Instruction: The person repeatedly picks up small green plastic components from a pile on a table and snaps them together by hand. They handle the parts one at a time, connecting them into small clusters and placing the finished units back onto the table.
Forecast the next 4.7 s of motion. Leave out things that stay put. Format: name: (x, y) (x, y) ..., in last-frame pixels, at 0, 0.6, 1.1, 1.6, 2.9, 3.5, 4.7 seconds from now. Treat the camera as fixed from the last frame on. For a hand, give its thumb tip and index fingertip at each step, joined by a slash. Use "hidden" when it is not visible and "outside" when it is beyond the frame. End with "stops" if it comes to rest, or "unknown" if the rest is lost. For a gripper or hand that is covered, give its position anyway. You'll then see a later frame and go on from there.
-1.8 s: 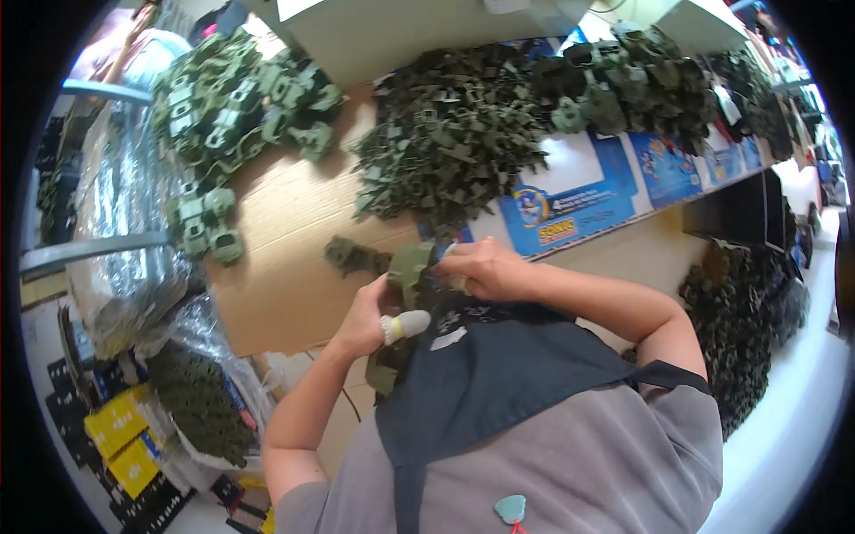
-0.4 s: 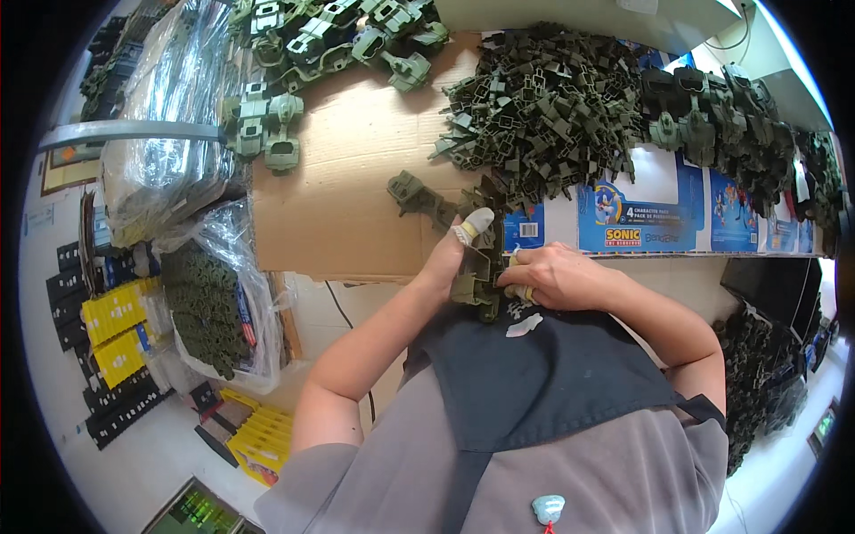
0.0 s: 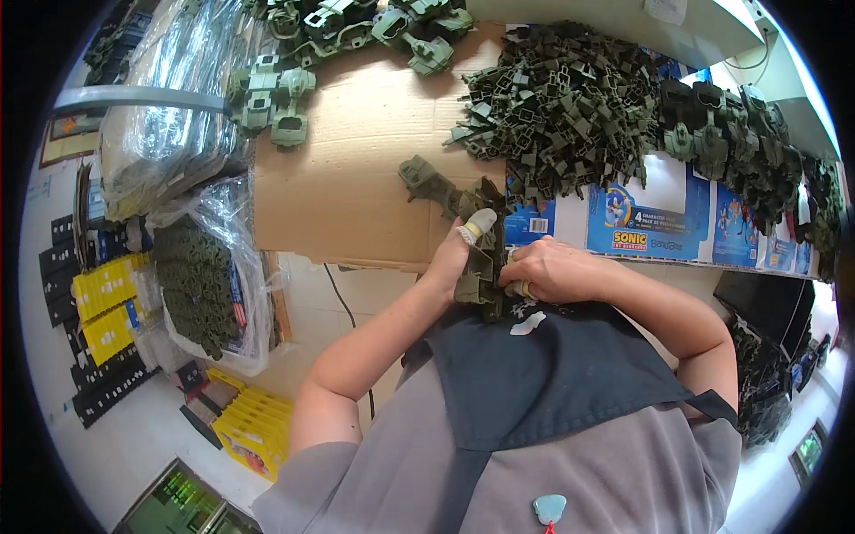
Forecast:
green plastic toy shell half: (481, 254) (385, 231) (415, 204) (443, 208) (504, 259) (512, 266) (542, 269)
green plastic toy shell half: (438, 188) (435, 193) (470, 162) (453, 195) (507, 246) (506, 253) (537, 258)
left hand: (469, 217)/(489, 219) (366, 216)/(395, 209) (402, 202)/(397, 178) (449, 199)/(429, 168) (477, 254)/(486, 177) (495, 274)/(492, 223) (521, 268)/(534, 214)
right hand: (526, 286)/(509, 284) (478, 238)/(448, 207) (490, 217)/(493, 161) (491, 241)/(501, 179) (550, 265)/(537, 224) (521, 270)/(488, 209) (565, 282)/(560, 220)

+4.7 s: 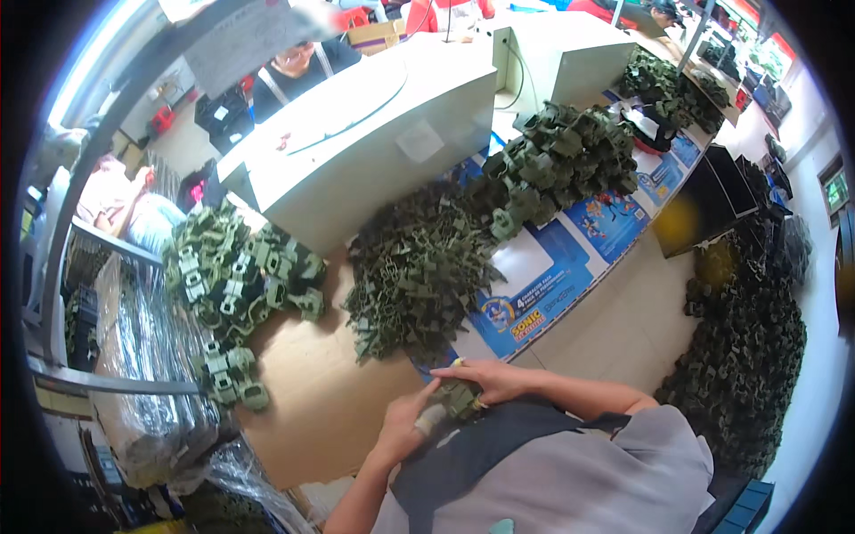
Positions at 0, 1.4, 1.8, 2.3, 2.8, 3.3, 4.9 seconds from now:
green plastic toy shell half: (219, 372) (219, 372) (221, 374) (218, 381) (338, 371) (366, 403) (385, 422)
green plastic toy shell half: hidden hidden hidden (230, 374) (353, 354) (382, 389) (361, 402)
left hand: (437, 414)/(421, 377) (310, 458)/(290, 452) (259, 411)/(230, 405) (246, 394)/(227, 393) (377, 402)/(369, 379) (409, 418)/(363, 396) (401, 402)/(401, 378)
right hand: (477, 399)/(437, 368) (632, 125)/(636, 119) (578, 179)/(577, 166) (466, 322)/(448, 310) (380, 388)/(359, 351) (416, 409)/(389, 369) (449, 388)/(425, 381)

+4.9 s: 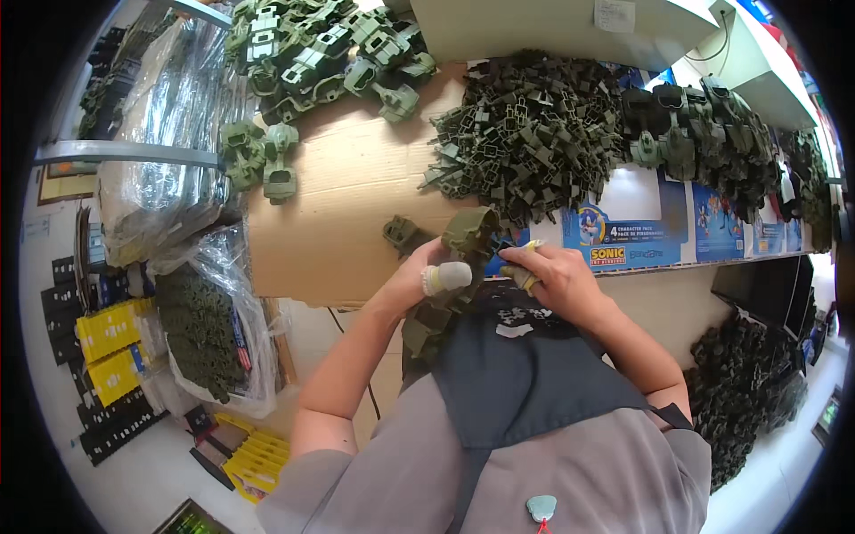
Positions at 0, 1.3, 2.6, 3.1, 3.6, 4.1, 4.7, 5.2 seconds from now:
green plastic toy shell half: (448, 283) (442, 248) (440, 289) (327, 281) (407, 241) (428, 239) (487, 269) (484, 304)
green plastic toy shell half: (412, 240) (412, 240) (412, 240) (418, 244) (422, 229) (440, 227) (490, 257) (489, 294)
left hand: (470, 265)/(476, 235) (426, 221)/(450, 220) (443, 260)/(457, 259) (321, 276)/(330, 267) (428, 242)/(410, 211) (451, 239)/(428, 207) (464, 268)/(460, 212) (476, 315)/(503, 267)
right hand: (525, 276)/(506, 255) (600, 202)/(606, 192) (493, 321)/(470, 319) (440, 269)/(424, 234) (446, 265)/(440, 220) (464, 284)/(462, 223) (515, 272)/(502, 224) (525, 308)/(509, 275)

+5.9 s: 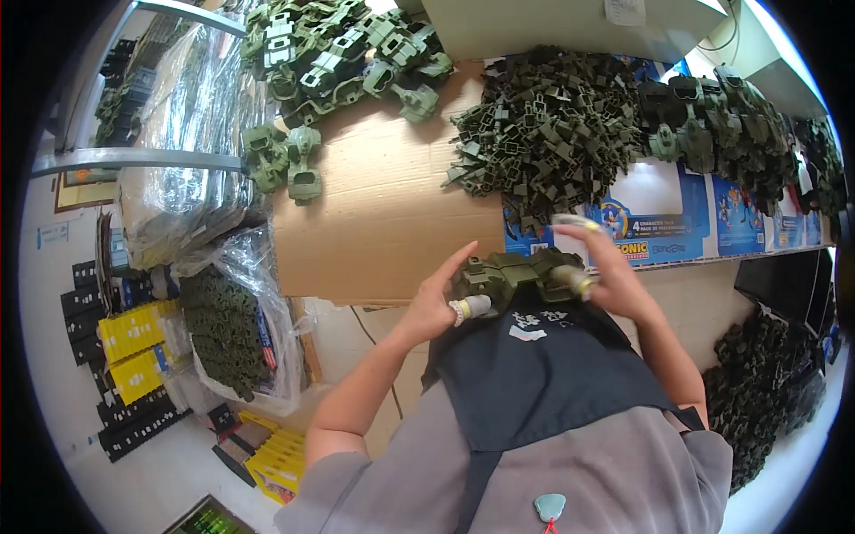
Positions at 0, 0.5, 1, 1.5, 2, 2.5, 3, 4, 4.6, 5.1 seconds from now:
green plastic toy shell half: (518, 283) (505, 287) (502, 249) (521, 290) (550, 251) (739, 142) hidden hidden hidden hidden
green plastic toy shell half: (521, 270) (511, 274) (516, 240) (533, 289) (565, 243) (750, 139) hidden hidden hidden hidden
green plastic toy shell half: (303, 164) (303, 164) (303, 164) (303, 164) (303, 164) (303, 164) (303, 164) (427, 245) (363, 259) (408, 252)
left hand: (486, 306)/(476, 250) (495, 299)/(491, 254) (494, 255)/(463, 190) (501, 295)/(502, 263) (490, 271)/(478, 194) (519, 197)/(500, 121) (309, 220)/(285, 213) (451, 275)/(404, 232) (353, 284)/(374, 245) (388, 239)/(427, 219)
right hand: (555, 283)/(552, 230) (528, 283)/(485, 243) (525, 257)/(536, 183) (543, 317)/(520, 263) (595, 291)/(609, 228) (752, 185)/(774, 167) (797, 148)/(807, 150) (474, 277)/(450, 212) (477, 243)/(466, 209) (608, 168)/(618, 153)

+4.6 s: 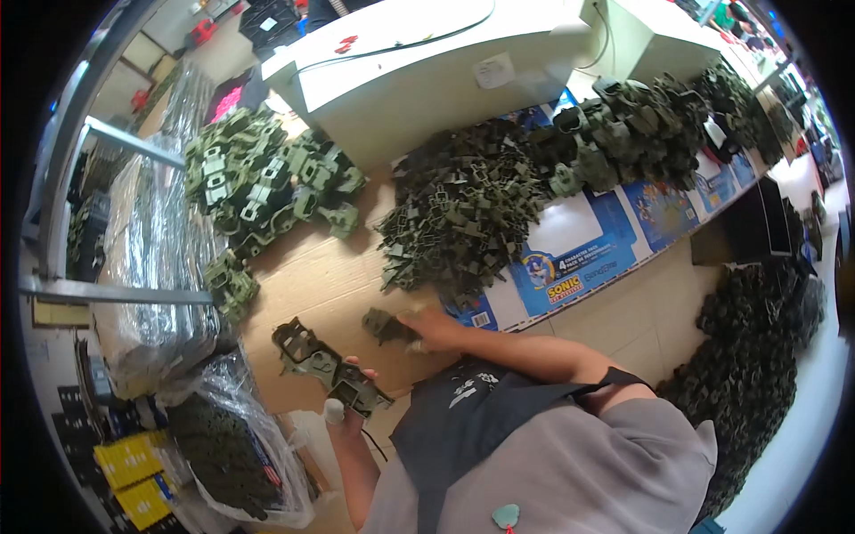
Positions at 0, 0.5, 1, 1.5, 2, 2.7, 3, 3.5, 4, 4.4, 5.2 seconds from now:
green plastic toy shell half: (330, 367) (367, 354) (388, 340) (418, 358) (427, 363) (392, 344) (409, 345) (441, 349) (448, 357) (421, 368) (388, 336)
small dark green plastic clip: hidden (525, 211) (542, 232) (457, 305) (450, 324) hidden hidden hidden hidden hidden hidden
small dark green plastic clip: hidden hidden hidden hidden hidden hidden (542, 237) (489, 362) (469, 378) hidden hidden
left hand: (324, 390)/(333, 355) (342, 348)/(370, 323) (368, 328)/(393, 325) (415, 330)/(421, 313) (448, 360)/(438, 324) (379, 320)/(398, 314) (385, 327)/(410, 320) (421, 316)/(448, 319) (436, 326)/(453, 323) (397, 352)/(409, 346) (388, 333)/(361, 315)
right hand: (425, 329)/(406, 303) (525, 221)/(530, 204) (546, 245)/(548, 235) (487, 306)/(473, 293) (482, 330)/(457, 325) (542, 245)/(531, 233) (549, 244)/(541, 234) (514, 352)/(497, 347) (494, 373)/(472, 377) (462, 373)/(438, 370) (428, 367)/(409, 320)

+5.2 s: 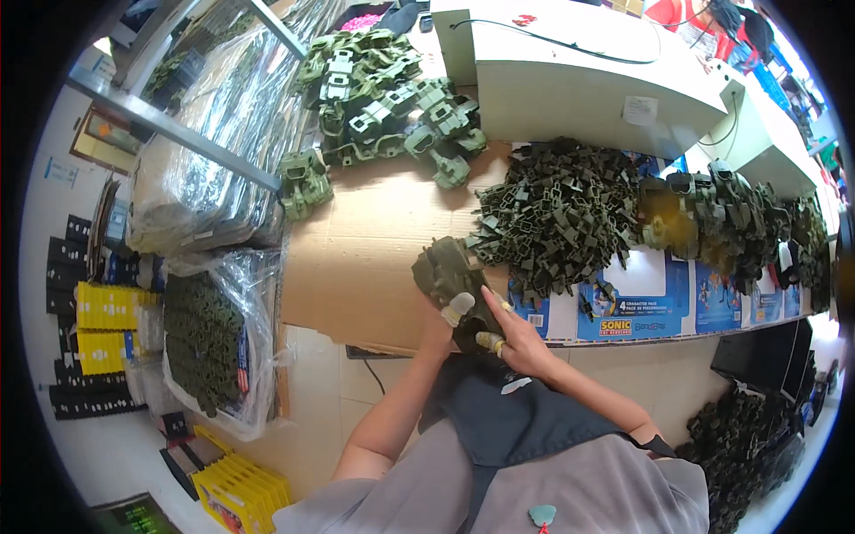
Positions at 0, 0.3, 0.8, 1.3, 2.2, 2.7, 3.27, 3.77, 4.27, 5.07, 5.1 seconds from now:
green plastic toy shell half: (454, 296) (448, 294) (497, 329) (500, 360) (504, 359) (504, 357) (537, 298) (556, 343) (625, 312) hidden hidden
green plastic toy shell half: (465, 288) (456, 285) (502, 319) (508, 354) (511, 350) (511, 350) (550, 289) (566, 338) (628, 305) hidden hidden
left hand: (459, 294)/(437, 266) (455, 287)/(441, 264) (497, 331)/(504, 276) (494, 368)/(522, 329) (496, 366)/(493, 322) (499, 365)/(498, 322) (519, 315)/(503, 250) (524, 350)/(535, 293) (577, 327)/(581, 247) (328, 252)/(310, 234) (322, 244)/(301, 230)
right hand: (483, 341)/(487, 290) (497, 326)/(505, 275) (532, 339)/(518, 296) (544, 364)/(524, 335) (502, 362)/(485, 319) (523, 360)/(492, 316) (559, 313)/(563, 252) (570, 358)/(579, 304) (652, 347)/(675, 309) (774, 237)/(785, 215) (770, 239)/(780, 216)

